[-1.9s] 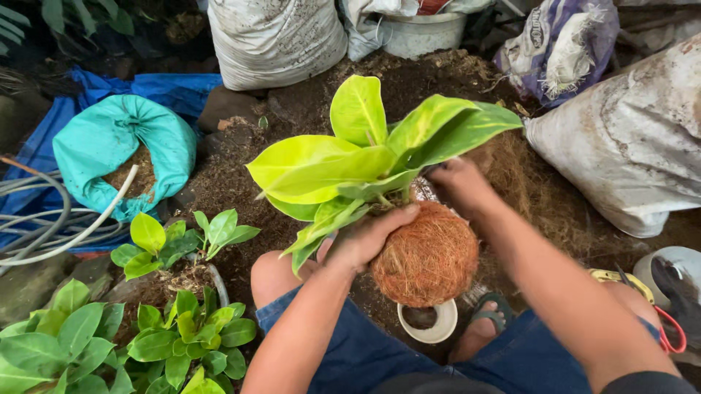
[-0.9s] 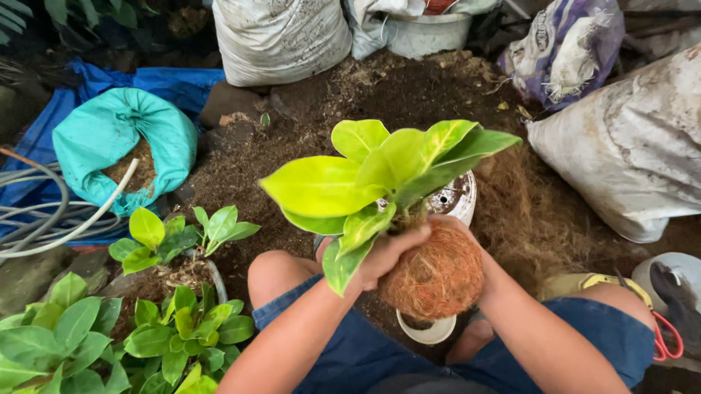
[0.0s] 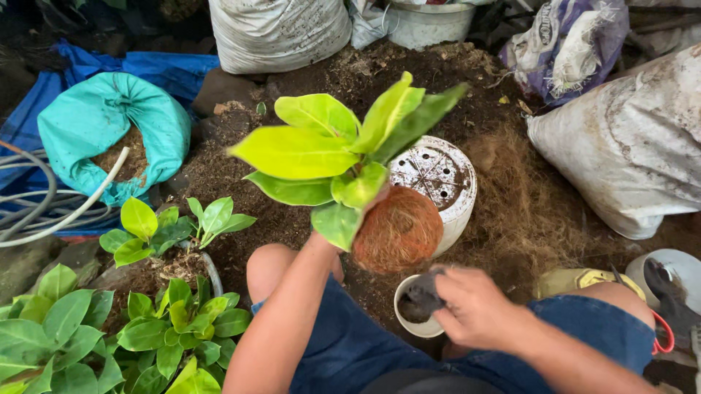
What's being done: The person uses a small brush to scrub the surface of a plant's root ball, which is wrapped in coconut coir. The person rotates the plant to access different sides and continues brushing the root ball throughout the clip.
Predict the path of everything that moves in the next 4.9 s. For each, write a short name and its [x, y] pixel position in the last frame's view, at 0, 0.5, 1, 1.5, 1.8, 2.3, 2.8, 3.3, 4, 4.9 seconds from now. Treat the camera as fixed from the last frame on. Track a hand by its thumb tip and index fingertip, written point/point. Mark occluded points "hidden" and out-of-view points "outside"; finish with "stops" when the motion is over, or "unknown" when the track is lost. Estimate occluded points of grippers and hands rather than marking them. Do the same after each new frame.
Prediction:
leafy plant with coir-wrapped root ball: [395, 225] [404, 231] [421, 255] [390, 204] [412, 237] [372, 194] [416, 237] [445, 249] [463, 242] [418, 233]
small dark gray scrubbing pad: [422, 295] [420, 294] [418, 293] [416, 291] [449, 181] [410, 270] [469, 198] hidden hidden [485, 197]
left hand: [387, 192]/[385, 183] [388, 197]/[384, 185] [400, 208]/[396, 202] [347, 172]/[357, 170] [381, 193]/[377, 185] [311, 180]/[353, 165] [392, 205]/[375, 180] [456, 265]/[430, 212] [472, 344]/[462, 332] [393, 204]/[396, 197]
right hand: [436, 310]/[433, 295] [401, 256]/[393, 242] [434, 186]/[427, 175] [420, 300]/[408, 283] [450, 197]/[440, 183] [411, 279]/[403, 268] [462, 200]/[461, 176] [476, 219]/[442, 212] [495, 226]/[462, 218] [475, 204]/[469, 197]

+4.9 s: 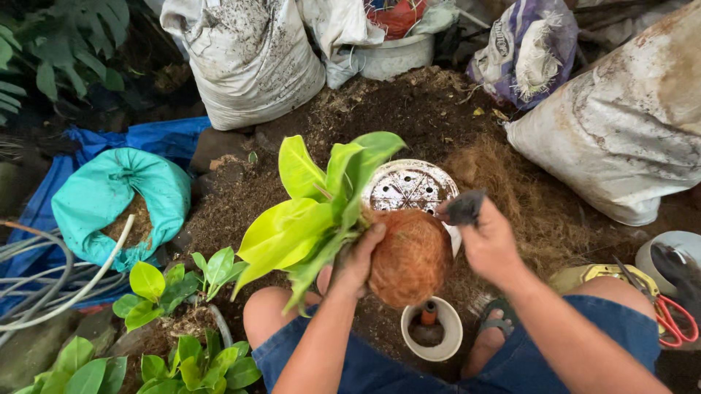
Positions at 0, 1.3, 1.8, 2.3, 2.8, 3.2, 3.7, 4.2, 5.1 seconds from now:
leafy plant with coir-wrapped root ball: [406, 252] [417, 235] [403, 226] [414, 252] [401, 231] [419, 253] [421, 262] [382, 225] [379, 228]
small dark gray scrubbing pad: [463, 209] [455, 159] [443, 157] [432, 156] [455, 277] [447, 170] [468, 176] [414, 301] [412, 331]
left hand: [377, 228]/[382, 220] [353, 228]/[378, 208] [343, 219]/[377, 199] [359, 246]/[384, 208] [357, 230]/[370, 186] [368, 242]/[383, 202] [382, 236]/[391, 218] [336, 221]/[329, 181] [336, 216]/[343, 193]
right hand: [455, 217]/[449, 211] [447, 177]/[439, 166] [423, 243]/[419, 220] [427, 166]/[420, 162] [461, 296]/[448, 279] [445, 180]/[436, 170] [458, 187]/[454, 181] [413, 315]/[413, 312] [426, 351]/[424, 331]

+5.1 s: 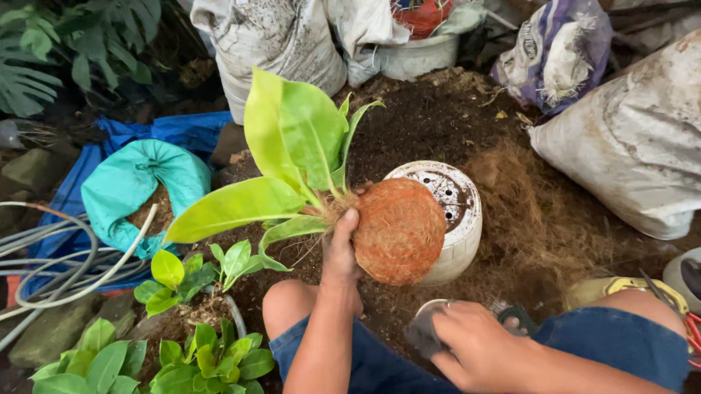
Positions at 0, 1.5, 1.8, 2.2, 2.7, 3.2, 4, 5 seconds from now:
leafy plant with coir-wrapped root ball: [394, 229] [393, 245] [402, 266] [423, 270] [421, 290] [386, 236] [358, 211] [448, 200]
small dark gray scrubbing pad: [425, 333] hidden [450, 256] [457, 201] [442, 260] [424, 327] [453, 233] hidden
left hand: [353, 215]/[360, 192] [350, 226]/[365, 199] [376, 245]/[389, 208] [387, 228]/[399, 228] [388, 249]/[390, 224] [356, 207]/[362, 198] [311, 201]/[339, 185] [395, 151]/[409, 142]
right hand: [438, 354]/[437, 334] [421, 279]/[415, 274] [465, 276]/[441, 259] [453, 215]/[447, 205] [433, 215]/[424, 198] [435, 336]/[429, 320] [469, 241]/[440, 233] [498, 162]/[461, 162]

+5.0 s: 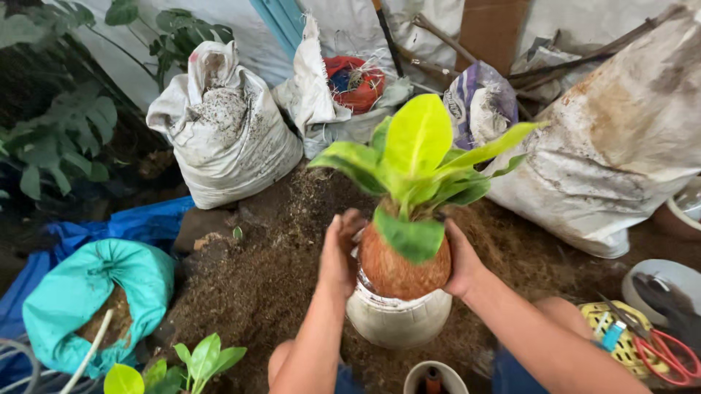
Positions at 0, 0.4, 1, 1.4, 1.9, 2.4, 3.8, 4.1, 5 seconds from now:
leafy plant with coir-wrapped root ball: [404, 260] [421, 253] [426, 243] [408, 245] [411, 268] [404, 253] [408, 277] [411, 272] [427, 248]
small dark gray scrubbing pad: hidden hidden [467, 205] [464, 209] [460, 215] [455, 221] hidden hidden hidden
left hand: [348, 222]/[361, 211] [373, 231]/[383, 222] [366, 225]/[381, 214] [362, 227]/[382, 215] [376, 231]/[402, 227] [357, 230]/[382, 223] [342, 222]/[375, 206] [349, 238]/[374, 224] [409, 270]/[376, 228]
right hand: [441, 220]/[410, 223] [448, 218]/[421, 226] [462, 208]/[456, 196] [458, 211]/[442, 201] [449, 215]/[423, 219] [456, 213]/[432, 206] [462, 229]/[435, 228] [463, 226]/[437, 225] [453, 223]/[424, 218]

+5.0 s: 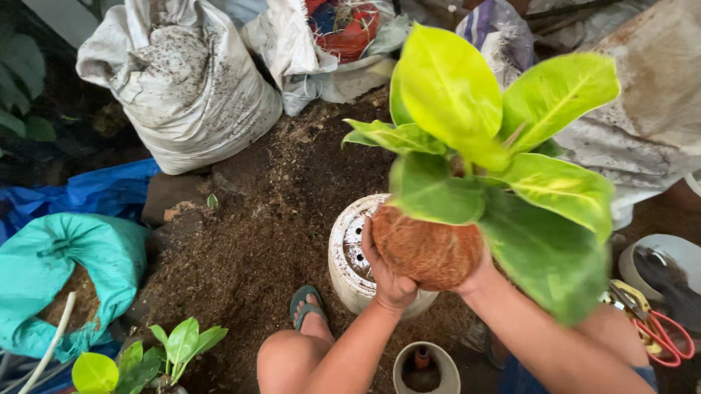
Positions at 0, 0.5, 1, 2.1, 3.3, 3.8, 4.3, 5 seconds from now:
leafy plant with coir-wrapped root ball: [427, 243] [407, 231] [401, 255] [394, 250] [421, 249] [440, 259] [421, 242] [431, 238]
left hand: [407, 278]/[368, 218] [353, 230]/[378, 206] [349, 232]/[384, 219] [342, 225]/[376, 206] [352, 218]/[385, 203] [380, 230]/[388, 206] [345, 246]/[372, 217] [350, 227]/[389, 208]
right hand: [458, 211]/[424, 204] [464, 212]/[438, 198] [443, 210]/[422, 198] [467, 206]/[456, 189] [461, 205]/[433, 207] [464, 219]/[433, 215] [463, 217]/[435, 213] [476, 216]/[442, 205]

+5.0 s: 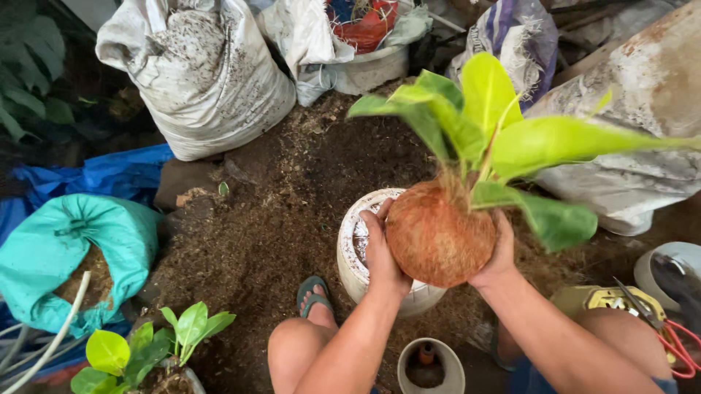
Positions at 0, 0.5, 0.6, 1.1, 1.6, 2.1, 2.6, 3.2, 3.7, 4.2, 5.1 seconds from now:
leafy plant with coir-wrapped root ball: [440, 231] [425, 228] [418, 231] [421, 239] [404, 220] [392, 224] [403, 222] [416, 227] [422, 239] [425, 225] [467, 199]
small dark gray scrubbing pad: hidden [482, 214] [480, 230] [488, 215] [496, 200] [451, 188] [457, 190] hidden hidden hidden hidden
left hand: [358, 215]/[398, 199] [355, 210]/[400, 187] [350, 206]/[392, 186] [370, 210]/[407, 193] [344, 214]/[375, 189] [335, 217]/[364, 188] [338, 223]/[367, 194] [358, 207]/[364, 193] [397, 225]/[382, 196] [423, 249]/[397, 211] [408, 268]/[370, 229]
right hand: [488, 212]/[453, 198] [479, 210]/[452, 198] [476, 226]/[453, 199] [428, 251]/[426, 214] [478, 208]/[472, 188] [417, 232]/[421, 194] [457, 209]/[440, 189] [464, 190]/[433, 183] [460, 206]/[427, 200] [468, 203]/[429, 197] [514, 184]/[472, 168]

